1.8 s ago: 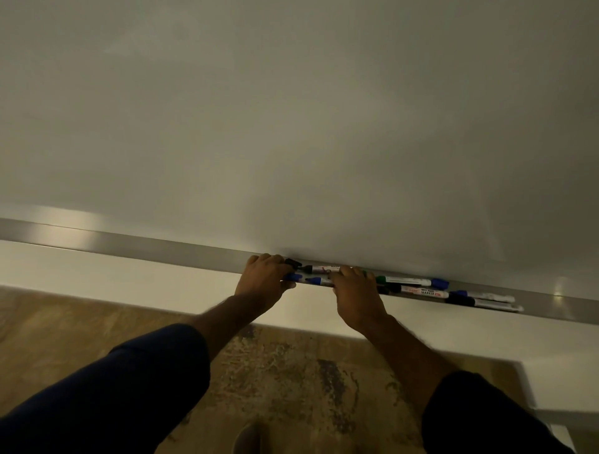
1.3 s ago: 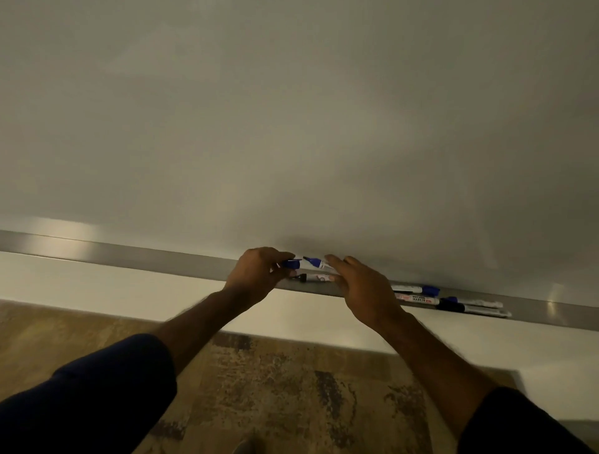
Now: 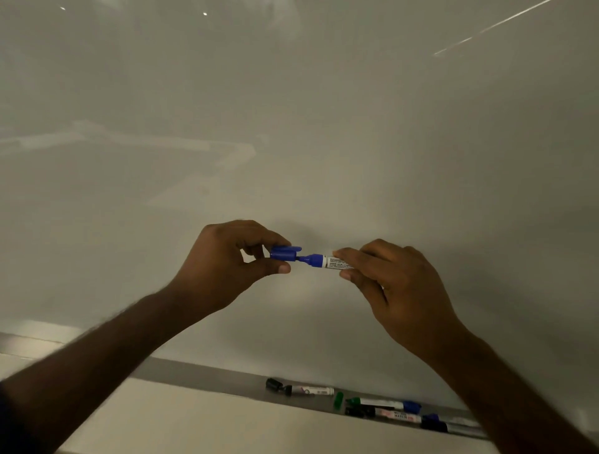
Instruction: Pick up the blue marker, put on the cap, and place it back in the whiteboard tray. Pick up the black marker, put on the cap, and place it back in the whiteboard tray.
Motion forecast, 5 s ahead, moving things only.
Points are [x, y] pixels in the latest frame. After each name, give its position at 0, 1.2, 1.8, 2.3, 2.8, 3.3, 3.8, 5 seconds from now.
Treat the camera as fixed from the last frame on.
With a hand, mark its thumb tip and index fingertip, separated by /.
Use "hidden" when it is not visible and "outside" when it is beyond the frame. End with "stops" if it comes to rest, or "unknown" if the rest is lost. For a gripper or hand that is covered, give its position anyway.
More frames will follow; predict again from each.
blue marker: [343, 264] [332, 273] [302, 334] [285, 383] [279, 396] [287, 390] stops
blue marker cap: [284, 254] [293, 269] [278, 330] [267, 378] [263, 392] [266, 385] stops
black marker with gray barrel: [310, 390] [310, 390] [310, 390] [310, 390] [310, 390] [310, 390] [315, 397] [359, 286]
black marker cap: [274, 385] [274, 385] [274, 385] [274, 385] [274, 385] [274, 385] [273, 385] [297, 291]
left hand: [288, 267]/[290, 243] [298, 275]/[303, 268] [275, 334]/[282, 324] [256, 383]/[267, 376] [252, 391]/[264, 389] [264, 376]/[269, 370] [269, 378]/[270, 379] [301, 305]/[299, 285]
right hand: [346, 272]/[338, 251] [334, 274]/[326, 259] [312, 336]/[307, 330] [298, 385]/[292, 381] [294, 403]/[288, 392] [310, 395]/[301, 384] [323, 396]/[321, 404] [382, 294]/[377, 290]

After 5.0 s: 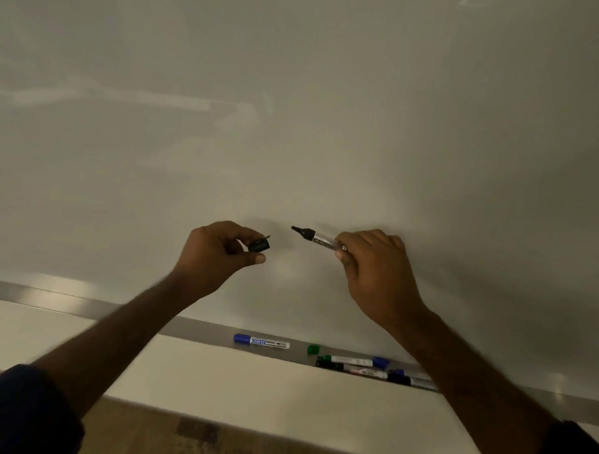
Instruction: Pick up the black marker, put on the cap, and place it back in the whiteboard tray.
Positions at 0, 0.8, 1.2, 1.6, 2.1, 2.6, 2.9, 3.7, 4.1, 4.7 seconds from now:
black marker with gray barrel: [327, 243] [306, 142] [308, 132] [317, 134] [314, 144] [297, 173] [283, 229] [259, 344] stops
black marker cap: [258, 245] [228, 127] [238, 117] [267, 128] [273, 139] [266, 171] [255, 225] [242, 342] stops
left hand: [262, 259]/[260, 238] [229, 141]/[238, 121] [240, 133]/[249, 112] [265, 141]/[272, 125] [266, 149]/[278, 136] [263, 180]/[274, 168] [248, 232]/[258, 221] [235, 341]/[245, 333] [237, 342]/[244, 333] [242, 344]/[247, 333]
right hand: [342, 250]/[339, 246] [330, 148]/[318, 126] [334, 139]/[318, 119] [342, 138]/[325, 120] [332, 147]/[320, 133] [310, 174]/[303, 164] [300, 236]/[291, 224] [272, 349]/[266, 342] [274, 353]/[267, 343] [283, 353]/[275, 340]

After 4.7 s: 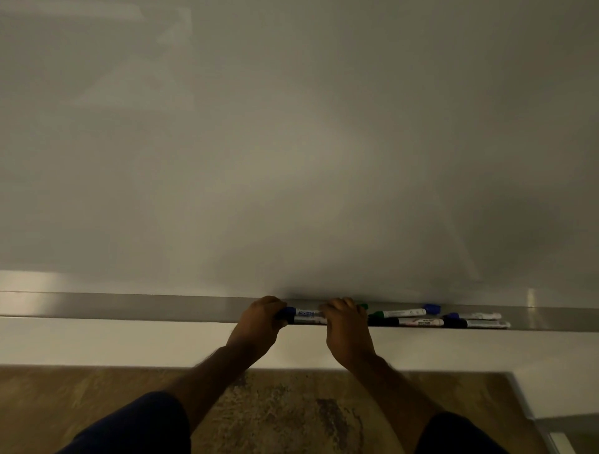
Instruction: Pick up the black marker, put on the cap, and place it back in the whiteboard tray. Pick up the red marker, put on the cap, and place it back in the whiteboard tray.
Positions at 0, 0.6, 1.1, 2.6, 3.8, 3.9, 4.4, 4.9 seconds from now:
black marker with gray barrel: [308, 320] [311, 321] hidden [331, 323] stops
marker with red lettering: [415, 321] [415, 321] [415, 321] [560, 207] hidden hidden outside [538, 210]
black marker cap: [376, 321] [376, 321] [376, 321] [415, 199] outside outside outside [496, 208]
left hand: [285, 319]/[287, 306] [286, 318]/[287, 307] [346, 321]/[347, 311] [398, 206]/[406, 182] outside outside [596, 92]/outside [445, 208]/[459, 196]
right hand: [332, 320]/[319, 307] [336, 315]/[328, 305] [411, 313]/[405, 304] [540, 208]/[519, 196] outside outside outside [509, 211]/[490, 198]

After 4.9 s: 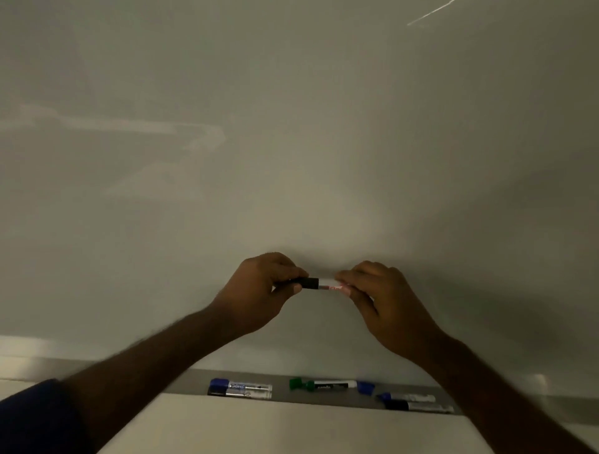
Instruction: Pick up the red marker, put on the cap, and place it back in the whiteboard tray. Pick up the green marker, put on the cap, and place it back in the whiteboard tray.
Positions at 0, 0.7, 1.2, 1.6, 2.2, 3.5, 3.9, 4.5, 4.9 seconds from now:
marker with red lettering: [331, 285] [314, 380] [311, 399] [303, 398] stops
black marker cap: [303, 283] [295, 378] [289, 395] [282, 395] stops
green Camlin marker: [330, 385] [330, 385] [330, 385] [330, 385] [330, 385] [346, 353] [348, 302] [331, 241] [322, 233]
green marker cap: [296, 383] [296, 383] [296, 383] [296, 383] [296, 383] [296, 352] [283, 292] [265, 226] [272, 225]
left hand: [299, 283]/[310, 275] [292, 377]/[299, 372] [291, 398]/[286, 390] [280, 404]/[278, 377] [283, 386]/[291, 371] [298, 356]/[300, 337] [292, 294]/[290, 280] [253, 226]/[260, 215] [262, 234]/[265, 215]
right hand: [345, 286]/[335, 276] [322, 373]/[316, 368] [319, 394]/[311, 389] [317, 398]/[302, 389] [329, 389]/[318, 377] [362, 362]/[362, 356] [366, 310]/[364, 301] [366, 253]/[354, 231] [359, 240]/[345, 218]

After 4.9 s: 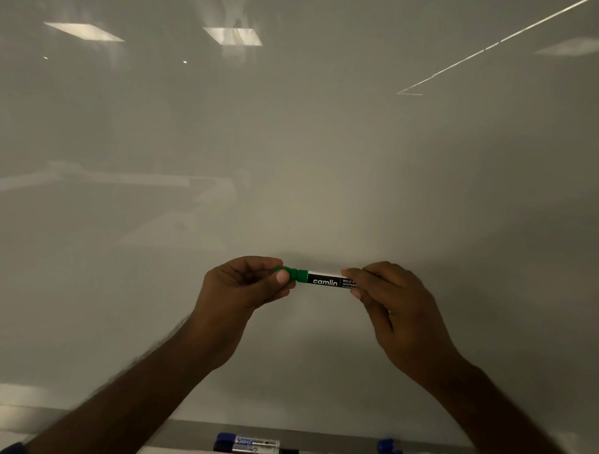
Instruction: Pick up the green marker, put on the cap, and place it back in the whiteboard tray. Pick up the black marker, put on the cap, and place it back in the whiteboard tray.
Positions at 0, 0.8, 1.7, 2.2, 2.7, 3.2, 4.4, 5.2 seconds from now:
green Camlin marker: [329, 280] [335, 297] [321, 415] [316, 439] [312, 444] stops
green marker cap: [288, 273] [306, 295] [297, 412] [293, 441] [289, 444] stops
black marker with white barrel: outside outside outside outside outside outside outside [443, 446]
black marker cap: outside outside outside outside outside outside outside [390, 449]
left hand: [281, 281]/[282, 265] [298, 298]/[309, 297] [292, 412]/[298, 402] [274, 443]/[292, 428] [267, 449]/[284, 428] [268, 448]/[284, 424] outside/[404, 450] [394, 450]/[389, 448]
right hand: [360, 286]/[347, 268] [360, 298]/[347, 287] [341, 416]/[329, 403] [339, 445]/[326, 439] [334, 449]/[320, 435] [345, 446]/[331, 435] outside [443, 445]/[432, 435]

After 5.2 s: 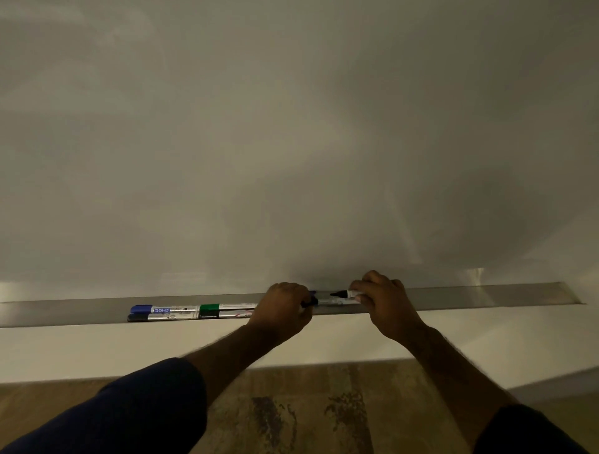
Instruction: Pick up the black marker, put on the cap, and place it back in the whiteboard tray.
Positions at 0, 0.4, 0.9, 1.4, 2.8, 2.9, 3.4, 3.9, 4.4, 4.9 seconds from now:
black marker with white barrel: [359, 295] [360, 247] [353, 47] outside [316, 165] [316, 200] [312, 278] [307, 306] [300, 312] [298, 312]
black marker cap: [309, 301] [261, 243] [103, 21] outside [268, 167] [275, 201] [290, 279] [287, 307] [279, 312] [279, 312]
left hand: [311, 303]/[306, 302] [255, 246]/[263, 232] [78, 22]/outside unknown
right hand: [360, 294]/[350, 287] [360, 247]/[349, 235] [360, 64]/[343, 28] outside [321, 174]/[306, 160] [322, 201]/[308, 191] [318, 273]/[309, 270] [316, 301]/[304, 296] [306, 309]/[297, 302] [306, 310]/[295, 302]

